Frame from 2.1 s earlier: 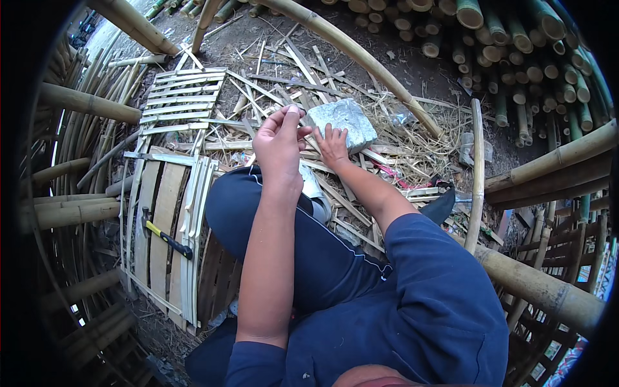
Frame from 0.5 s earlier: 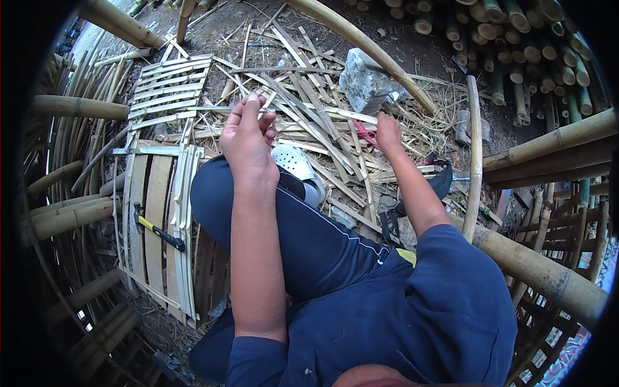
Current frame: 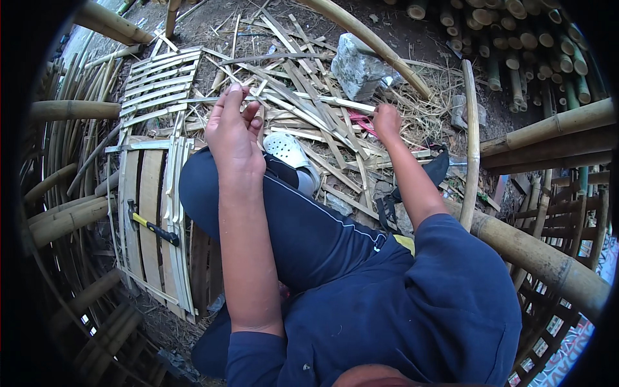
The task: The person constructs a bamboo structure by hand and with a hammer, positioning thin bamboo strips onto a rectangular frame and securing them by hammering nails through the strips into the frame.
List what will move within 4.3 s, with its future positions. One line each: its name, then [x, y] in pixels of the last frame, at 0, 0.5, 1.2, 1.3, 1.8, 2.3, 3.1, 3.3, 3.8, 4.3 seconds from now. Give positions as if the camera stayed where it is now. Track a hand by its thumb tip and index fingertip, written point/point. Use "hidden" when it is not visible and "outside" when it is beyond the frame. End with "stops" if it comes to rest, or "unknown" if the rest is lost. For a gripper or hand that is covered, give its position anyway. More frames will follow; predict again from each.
thin bamboo strip: [335, 101] [356, 103] stops
greyish bamboo strip: hidden hidden hidden hidden hidden hidden [355, 107] [359, 93] [394, 89] [321, 75]
left hand: [237, 86]/[237, 87] [241, 84]/[242, 86] [242, 87]/[240, 88] [244, 87]/[242, 88] [250, 83]/[248, 85] [247, 85]/[246, 86] [249, 85]/[251, 85] [253, 85]/[251, 86] [250, 88]/[247, 87] [239, 95]/[241, 95]
right hand: [374, 114]/[378, 113] [358, 183]/[366, 180] [399, 166]/[400, 165] [400, 164]/[401, 165] [401, 137]/[405, 138] [351, 156]/[367, 146] [383, 123]/[383, 118] [393, 104]/[395, 102] [457, 95]/[461, 101] [378, 90]/[378, 97]

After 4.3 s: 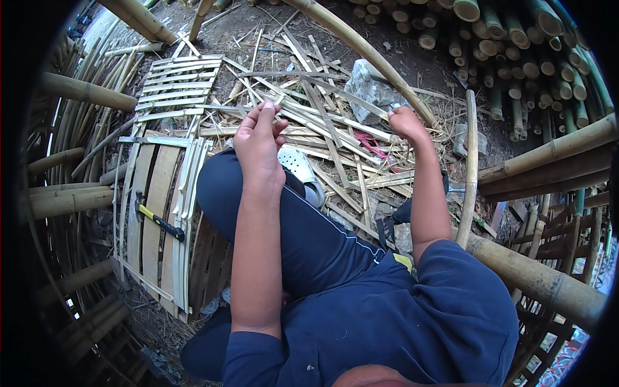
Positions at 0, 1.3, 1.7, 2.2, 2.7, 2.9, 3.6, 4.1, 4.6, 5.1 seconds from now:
thin bamboo strip: [350, 123] [350, 123] [335, 114] [356, 105] [415, 103] [376, 77] [127, 126] [126, 194] [174, 202] [168, 231]
greyish bamboo strip: [346, 96] [307, 57] [307, 57] [307, 57] hidden hidden hidden hidden hidden hidden
left hand: [269, 104]/[270, 104] [250, 87]/[252, 89] [254, 85]/[256, 88] [262, 93]/[261, 94] [195, 140]/[198, 133] [109, 227]/[114, 217] [119, 310]/[118, 303] [123, 292]/[124, 284] [131, 294]/[133, 288] [148, 288]/[152, 282]
right hand: [389, 116]/[388, 122] [352, 139]/[356, 139] [367, 127]/[376, 130] [406, 97]/[408, 107] [467, 66]/[468, 68] [478, 36]/[473, 45] outside/[179, 11] [140, 103]/[142, 106] [175, 104]/[178, 105] [178, 128]/[183, 133]

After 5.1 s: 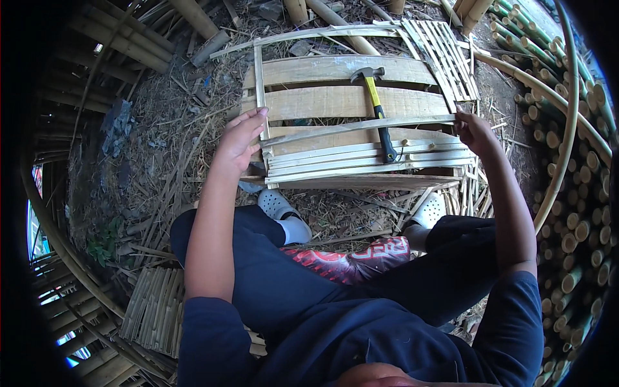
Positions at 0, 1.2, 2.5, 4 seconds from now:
thin bamboo strip: [360, 125] [490, 130] hidden hidden
long pale bamboo strip: hidden hidden [426, 191] [510, 61]
left hand: [265, 110]/[264, 111] [334, 120]/[336, 116] [370, 144]/[372, 144] [293, 83]/[300, 78]
right hand: [457, 108]/[456, 116] [526, 142]/[522, 141] [416, 201]/[422, 201] [500, 99]/[508, 107]

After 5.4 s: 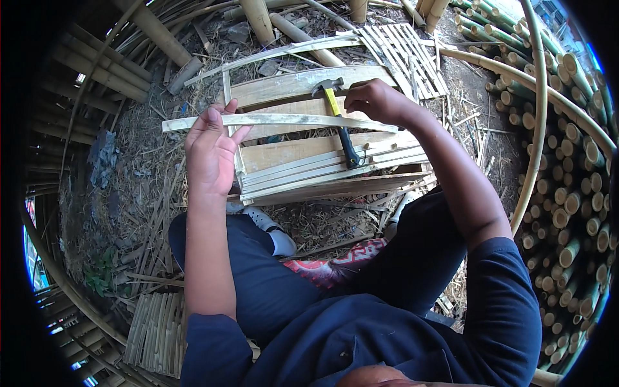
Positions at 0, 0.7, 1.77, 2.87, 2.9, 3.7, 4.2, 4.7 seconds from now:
long pale bamboo strip: [282, 119] [287, 119] [233, 113] [245, 112] [246, 112] [260, 115] [258, 102] [229, 94]
left hand: [213, 111]/[222, 108] [211, 112]/[217, 107] [160, 123]/[165, 121] [171, 121]/[183, 115] [175, 119]/[187, 113] [214, 117]/[226, 107] [194, 113]/[202, 102] [154, 118]/[160, 112]
right hand: [350, 110]/[346, 106] [334, 123]/[330, 113] [405, 88]/[404, 88] [350, 111]/[349, 95] [346, 112]/[344, 95] [329, 113]/[325, 108] [350, 84]/[351, 82] [359, 108]/[377, 115]

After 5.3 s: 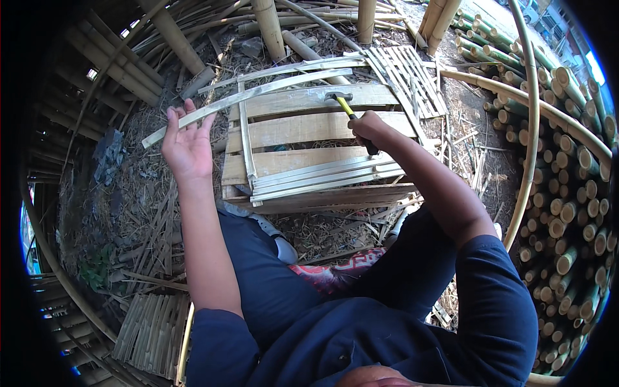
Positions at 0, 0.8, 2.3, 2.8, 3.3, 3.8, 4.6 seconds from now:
yellow and black claw hammer: [352, 116] [433, 87] [445, 116] [438, 121] [435, 118] [427, 111] [422, 112]
long pale bamboo strip: [244, 95] [292, 92] [346, 139] [343, 150] [341, 150] [340, 148] [335, 148]
left hand: [167, 112]/[174, 110] [204, 104]/[212, 99] [256, 146]/[256, 148] [255, 164]/[257, 165] [253, 161]/[254, 164] [251, 160]/[252, 164] [245, 162]/[244, 165]
right hand: [348, 125]/[354, 132] [410, 77]/[408, 82] [431, 137]/[436, 140] [430, 139]/[437, 138] [428, 139]/[434, 136] [422, 134]/[430, 133] [416, 134]/[427, 133]

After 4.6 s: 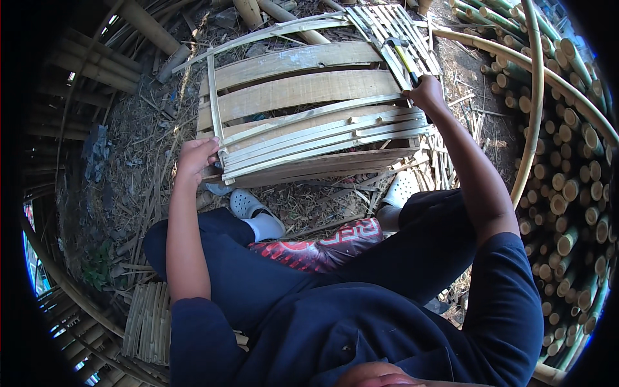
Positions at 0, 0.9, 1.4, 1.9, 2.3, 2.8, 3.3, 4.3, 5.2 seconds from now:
yellow and black claw hammer: [409, 70] [418, 74] [419, 76] [417, 75] [417, 74] [424, 77] [422, 78] [303, 83] [245, 132]
left hand: [216, 139]/[217, 142] [215, 134]/[218, 139] [218, 132]/[218, 131] [219, 140]/[218, 137] [219, 141]/[219, 138] [220, 139]/[218, 136] [221, 138]/[219, 136] [228, 138]/[225, 134] [230, 144]/[226, 139]
right hand: [404, 94]/[416, 93] [410, 96]/[421, 96] [413, 96]/[421, 99] [411, 97]/[420, 100] [408, 95]/[421, 98] [411, 93]/[425, 100] [411, 95]/[425, 101] [320, 106]/[336, 114] [265, 145]/[283, 146]

